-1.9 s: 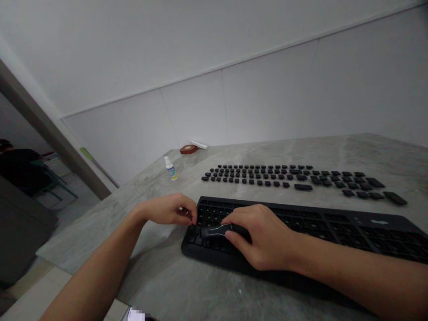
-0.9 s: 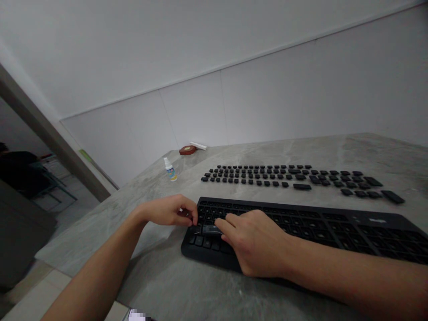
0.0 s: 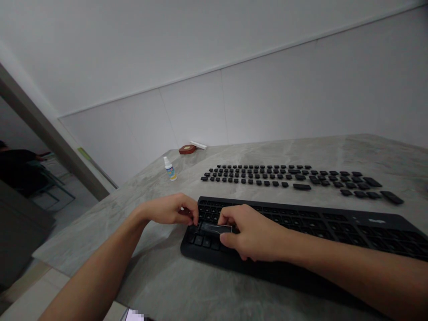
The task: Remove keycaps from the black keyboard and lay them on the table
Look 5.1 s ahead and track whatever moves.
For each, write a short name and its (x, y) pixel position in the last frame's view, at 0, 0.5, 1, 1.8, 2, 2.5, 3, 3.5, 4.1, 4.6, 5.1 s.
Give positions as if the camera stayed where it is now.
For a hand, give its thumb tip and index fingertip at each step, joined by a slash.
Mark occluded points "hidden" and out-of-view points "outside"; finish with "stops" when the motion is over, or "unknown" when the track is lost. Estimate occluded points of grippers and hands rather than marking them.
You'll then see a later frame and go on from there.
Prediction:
black keycap puller: (218, 229) (220, 230) (219, 228) (224, 230) (222, 235) (221, 235) (221, 238) (221, 237) (219, 236) (213, 235) (212, 230)
left hand: (194, 225)/(195, 229) (195, 223)/(194, 226) (196, 222)/(194, 225) (194, 231)/(196, 225) (193, 233)/(198, 223) (191, 236)/(182, 231) (188, 235)/(182, 233) (190, 235)/(183, 232) (191, 227)/(186, 229) (194, 224)/(189, 226) (194, 225)/(189, 225)
right hand: (225, 240)/(220, 237) (221, 240)/(209, 249) (221, 237)/(211, 247) (223, 240)/(225, 247) (223, 245)/(219, 249) (218, 242)/(212, 245) (219, 243)/(216, 251) (219, 243)/(215, 250) (214, 240)/(213, 244) (216, 235)/(223, 253) (218, 231)/(232, 251)

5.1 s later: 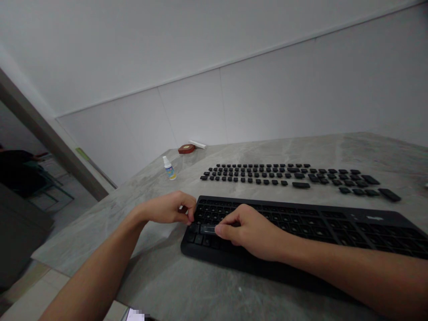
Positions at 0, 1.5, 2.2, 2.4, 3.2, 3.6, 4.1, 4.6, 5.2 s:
left hand: (194, 224)/(189, 224) (196, 221)/(191, 229) (194, 218)/(191, 229) (196, 221)/(191, 229) (192, 229)/(192, 227) (193, 226)/(191, 227) (201, 220)/(194, 229) (197, 231)/(193, 232) (198, 234)/(196, 237)
right hand: (218, 230)/(232, 249) (215, 235)/(219, 247) (218, 237)/(227, 253) (222, 236)/(226, 250) (219, 236)/(230, 249) (218, 233)/(226, 246) (214, 239)/(222, 251) (222, 233)/(227, 246) (212, 230)/(230, 243)

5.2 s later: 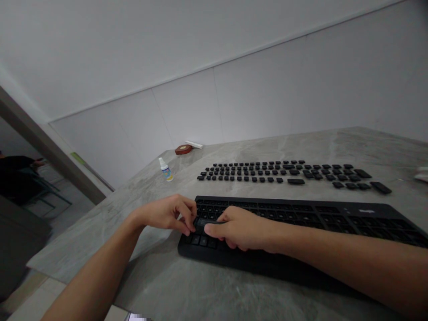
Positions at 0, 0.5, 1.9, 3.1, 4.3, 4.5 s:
black keycap puller: (209, 223) (211, 224) (224, 197) (231, 205) (228, 216) (229, 216)
wide black keycap: (195, 226) (194, 225) (193, 199) (195, 209) (193, 219) (193, 218)
left hand: (194, 235)/(192, 238) (192, 237)/(193, 238) (205, 206)/(205, 204) (203, 215)/(212, 209) (203, 226)/(203, 231) (201, 226)/(202, 232)
right hand: (207, 230)/(225, 242) (203, 229)/(224, 245) (215, 198)/(230, 219) (221, 211)/(230, 217) (221, 220)/(225, 225) (222, 220)/(225, 225)

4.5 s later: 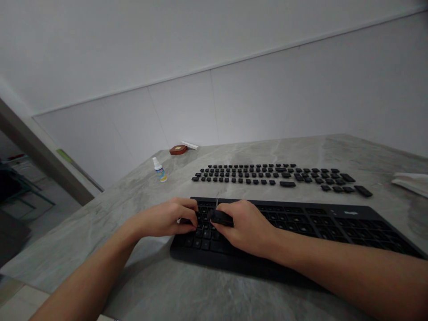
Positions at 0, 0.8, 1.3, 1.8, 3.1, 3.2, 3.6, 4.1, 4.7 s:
black keycap puller: (223, 218) (221, 220) (222, 219) (226, 209) (232, 201) (232, 201) (234, 200) (233, 201) (238, 198)
wide black keycap: (187, 220) (186, 221) (189, 213) (196, 211) (209, 212) (209, 211) (210, 205) (209, 205) (212, 210)
thin metal stabilizer wire: hidden hidden (201, 215) (209, 207) (212, 211) (212, 211) (213, 209) (215, 212) (215, 203)
left hand: (194, 228)/(196, 234) (193, 227)/(194, 233) (195, 218)/(196, 222) (210, 217)/(209, 220) (214, 220)/(223, 208) (214, 221)/(223, 207) (213, 213)/(218, 203) (212, 211)/(216, 202) (213, 214)/(221, 201)
right hand: (215, 222)/(219, 226) (217, 226)/(217, 229) (212, 224)/(210, 221) (213, 214)/(217, 221) (217, 204)/(220, 214) (217, 205)/(219, 213) (218, 203)/(222, 212) (218, 206)/(222, 212) (220, 201)/(223, 210)

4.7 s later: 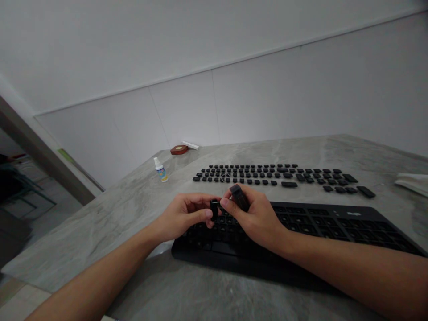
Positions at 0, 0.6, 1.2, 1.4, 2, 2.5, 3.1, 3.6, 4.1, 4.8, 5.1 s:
black keycap puller: (240, 198) (237, 203) (235, 205) (235, 205) (236, 205) (237, 205) (233, 207) (233, 205) (232, 205) stops
left hand: (215, 214)/(223, 201) (214, 214)/(215, 206) (214, 214)/(216, 204) (214, 214)/(215, 204) (215, 217)/(215, 208) (213, 212)/(217, 206) (214, 213)/(216, 203) (214, 214)/(216, 204) (215, 214)/(218, 205) (215, 210)/(219, 198) (215, 212)/(219, 197)
right hand: (222, 201)/(225, 210) (221, 204)/(227, 214) (220, 208)/(226, 218) (219, 209)/(227, 219) (219, 208)/(226, 220) (219, 207)/(220, 218) (216, 212)/(229, 222) (215, 209)/(227, 220) (215, 210)/(226, 221) (217, 214)/(219, 221) (218, 213)/(221, 221)

